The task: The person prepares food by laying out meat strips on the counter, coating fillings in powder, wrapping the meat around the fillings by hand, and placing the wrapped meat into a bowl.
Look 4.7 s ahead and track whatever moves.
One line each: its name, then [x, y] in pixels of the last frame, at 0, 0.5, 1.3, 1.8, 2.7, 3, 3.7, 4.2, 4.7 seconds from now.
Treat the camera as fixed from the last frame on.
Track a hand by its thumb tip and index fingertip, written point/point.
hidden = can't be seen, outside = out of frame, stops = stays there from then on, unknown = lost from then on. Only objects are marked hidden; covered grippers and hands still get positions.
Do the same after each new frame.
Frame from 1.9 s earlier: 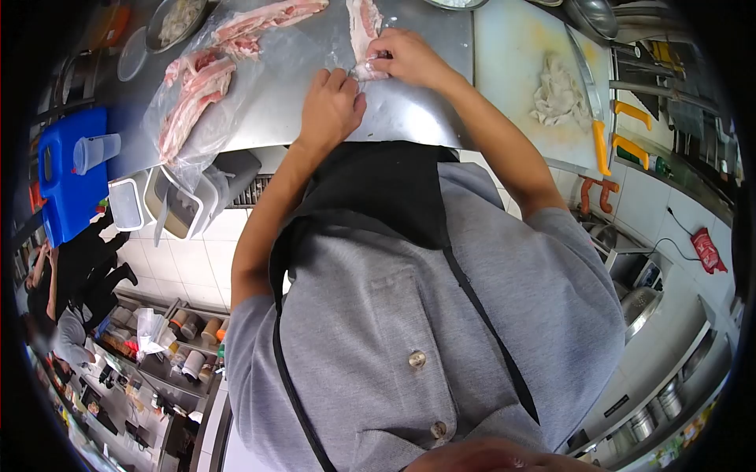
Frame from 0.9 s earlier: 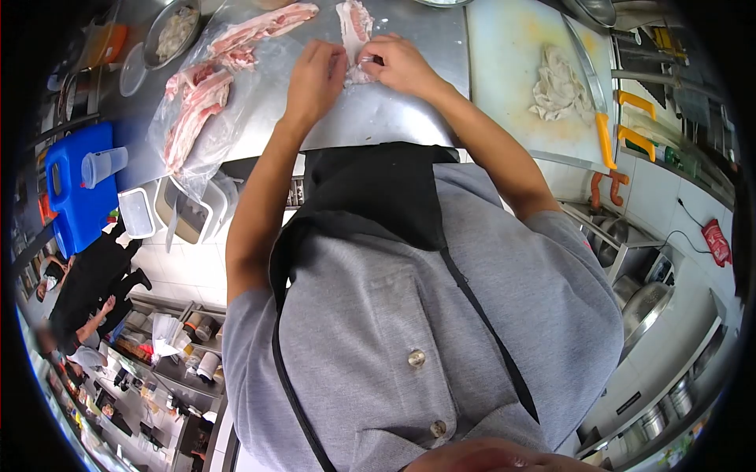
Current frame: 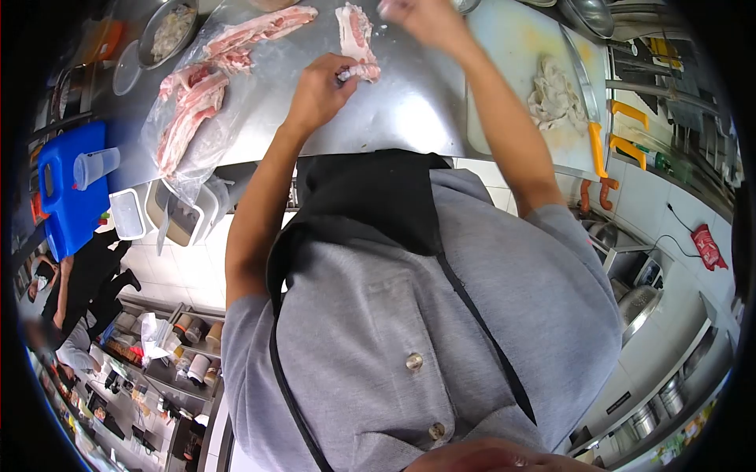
raw pork belly strip: [356, 42] [354, 40] [354, 36] [353, 31] [352, 25] [352, 14] outside [281, 64] [238, 70]
small powder-coated filling piece: [385, 8] [374, 30] [359, 67] hidden hidden hidden hidden hidden hidden
left hand: [357, 79]/[356, 64] [343, 74]/[338, 68] [346, 66]/[346, 67] [353, 73]/[354, 53] [346, 36]/[347, 22] [347, 30]/[350, 12] [345, 9]/outside [268, 68]/[283, 63] [230, 76]/[246, 59]
right hand: [387, 13]/[380, 6] [364, 80]/[356, 68] [368, 73]/[360, 60] [370, 63]/[365, 48] [364, 42]/[353, 23] [352, 16]/[353, 15] [369, 1]/outside outside outside

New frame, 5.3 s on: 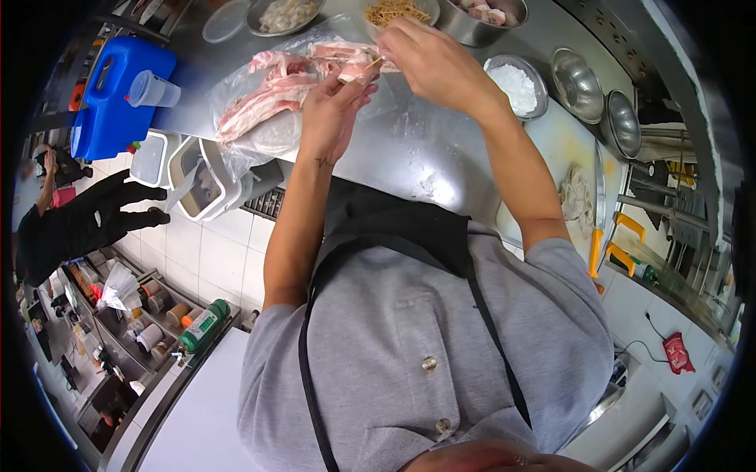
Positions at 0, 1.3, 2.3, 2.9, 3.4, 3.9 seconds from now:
left hand: [359, 79]/[366, 68] [368, 77]/[364, 60] [293, 117]/[285, 99] [212, 168]/[210, 159] [220, 138]/[216, 132] [235, 131]/[230, 124]
right hand: [396, 54]/[391, 46] [377, 80]/[380, 72] [441, 97]/[443, 93] [339, 40]/[332, 36] [281, 79]/[270, 71] [286, 57]/[290, 54]

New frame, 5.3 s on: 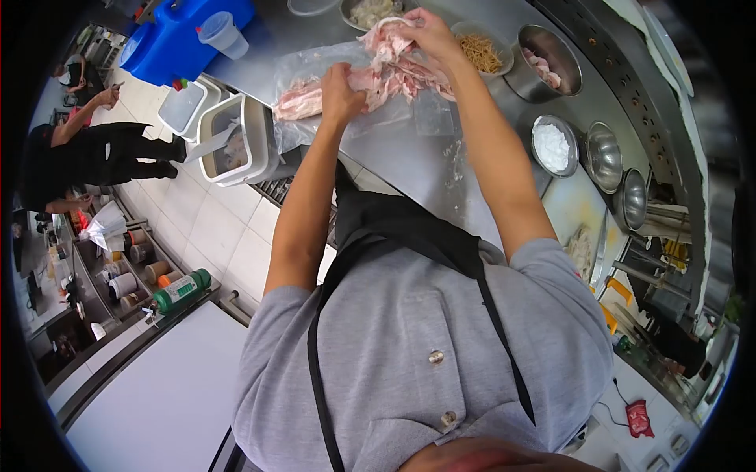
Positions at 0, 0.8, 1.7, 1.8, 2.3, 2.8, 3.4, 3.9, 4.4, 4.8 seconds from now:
raw pork belly strip: [387, 39] [404, 46] [429, 31] [423, 27] [397, 34] [324, 37] [371, 41] [388, 72] [413, 75] [421, 77]
left hand: [359, 90]/[347, 65] [384, 63]/[385, 66] [421, 44]/[421, 39] [412, 44]/[413, 40] [392, 20]/[400, 16] [314, 10]/[323, 7] [363, 38]/[373, 35] [387, 61]/[391, 52] [406, 63]/[402, 50] [419, 68]/[411, 53]
right hand: [393, 31]/[398, 21] [414, 40]/[414, 24] [433, 20]/[429, 7] [439, 20]/[437, 5] [417, 40]/[407, 25] [417, 59]/[410, 64] [376, 47]/[378, 41] [384, 57]/[392, 53] [418, 59]/[418, 50] [437, 64]/[433, 58]

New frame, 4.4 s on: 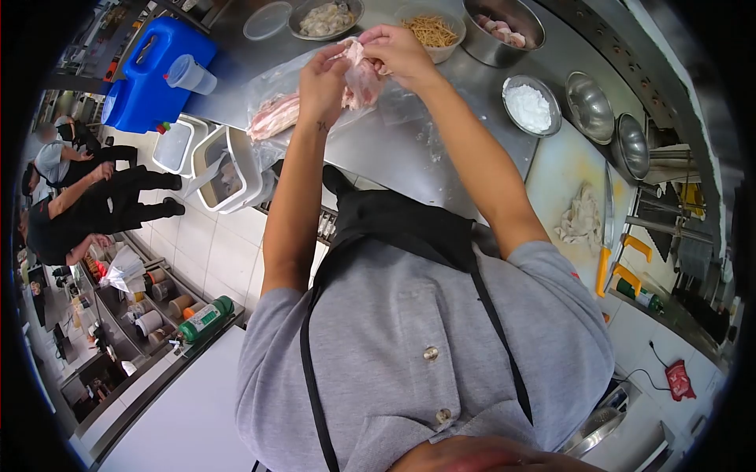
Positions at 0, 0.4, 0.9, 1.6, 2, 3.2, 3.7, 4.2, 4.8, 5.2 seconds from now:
raw pork belly strip: [359, 68] [370, 67] [382, 75] [364, 68] [381, 65] [474, 115] [486, 127] [479, 142] [459, 111] [456, 114]
left hand: [349, 59]/[344, 48] [363, 59]/[354, 48] [377, 63]/[363, 49] [337, 72]/[330, 60] [293, 88]/[283, 79] [425, 85]/[421, 87] [441, 97]/[458, 93] [463, 125]/[473, 101] [389, 85]/[390, 72] [293, 94]/[278, 95]
right hand: [359, 52]/[358, 43] [377, 51]/[374, 47] [372, 62]/[379, 63] [385, 60]/[383, 52] [454, 38]/[457, 28] [482, 136]/[477, 131] [463, 174]/[458, 167] [462, 197]/[461, 185] [457, 158]/[453, 152] [388, 144]/[384, 140]

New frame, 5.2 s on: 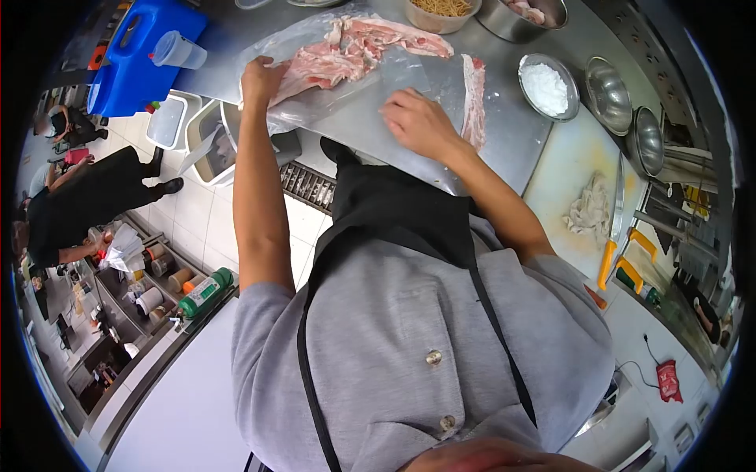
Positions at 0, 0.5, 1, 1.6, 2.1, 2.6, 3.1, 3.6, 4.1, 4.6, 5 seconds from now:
raw pork belly strip: [289, 78] [320, 38] [347, 40] [362, 45] [356, 45] [380, 43] [480, 41] [500, 61] [489, 103] [476, 112] [472, 107]
left hand: [288, 64]/[271, 65] [302, 24]/[293, 6] [346, 36]/[328, 7] [339, 45]/[330, 17] [338, 47]/[312, 25] [282, 57]/[251, 51] [301, 48]/[283, 30] [478, 88]/[483, 81] [489, 64]/[489, 59] [477, 68]/[487, 62] [476, 65]/[487, 57]
right hand: [391, 119]/[387, 115] [359, 57]/[355, 44] [360, 43]/[361, 34] [379, 37]/[375, 42] [365, 41]/[364, 35] [454, 22]/[452, 19] [499, 25]/[493, 21] [544, 36]/[546, 31] [508, 140]/[513, 129] [473, 154]/[480, 144] [475, 154]/[480, 147]

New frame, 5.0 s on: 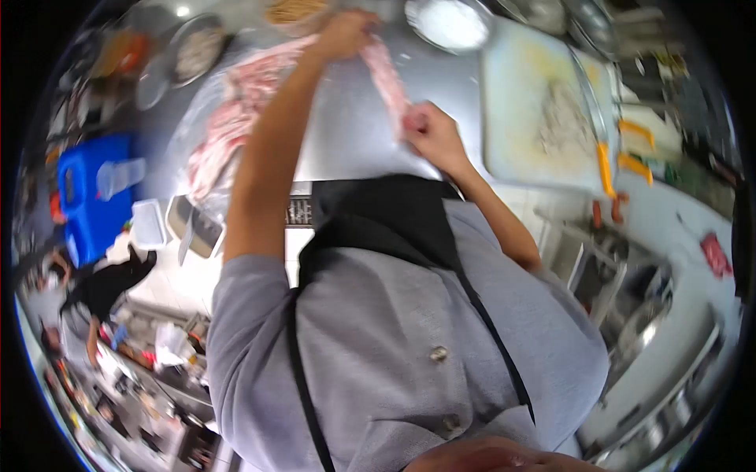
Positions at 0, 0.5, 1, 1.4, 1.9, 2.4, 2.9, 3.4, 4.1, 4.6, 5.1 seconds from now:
raw pork belly strip: [387, 83] [378, 83] [376, 80] [379, 82] [376, 82] [389, 84] [379, 80] [402, 120] stops
short raw pork belly slice: hidden hidden hidden hidden hidden hidden hidden [235, 64] [338, 71] [391, 88] [399, 100]
left hand: [372, 39]/[379, 25] [388, 96]/[389, 66] [391, 102]/[390, 67] [394, 103]/[392, 70] [399, 112]/[403, 77] [374, 69]/[365, 35] [347, 82]/[344, 74] [230, 73]/[237, 72] [309, 62]/[319, 57] [386, 63]/[388, 50] [386, 107]/[397, 85]
right hand: [411, 129]/[413, 120] [402, 131]/[405, 126] [404, 139]/[403, 127] [416, 136]/[404, 116] [414, 159]/[400, 138] [421, 152]/[412, 138] [417, 144]/[405, 131] [340, 101]/[327, 91] [351, 76]/[353, 70] [399, 102]/[407, 88] [420, 127]/[414, 116]

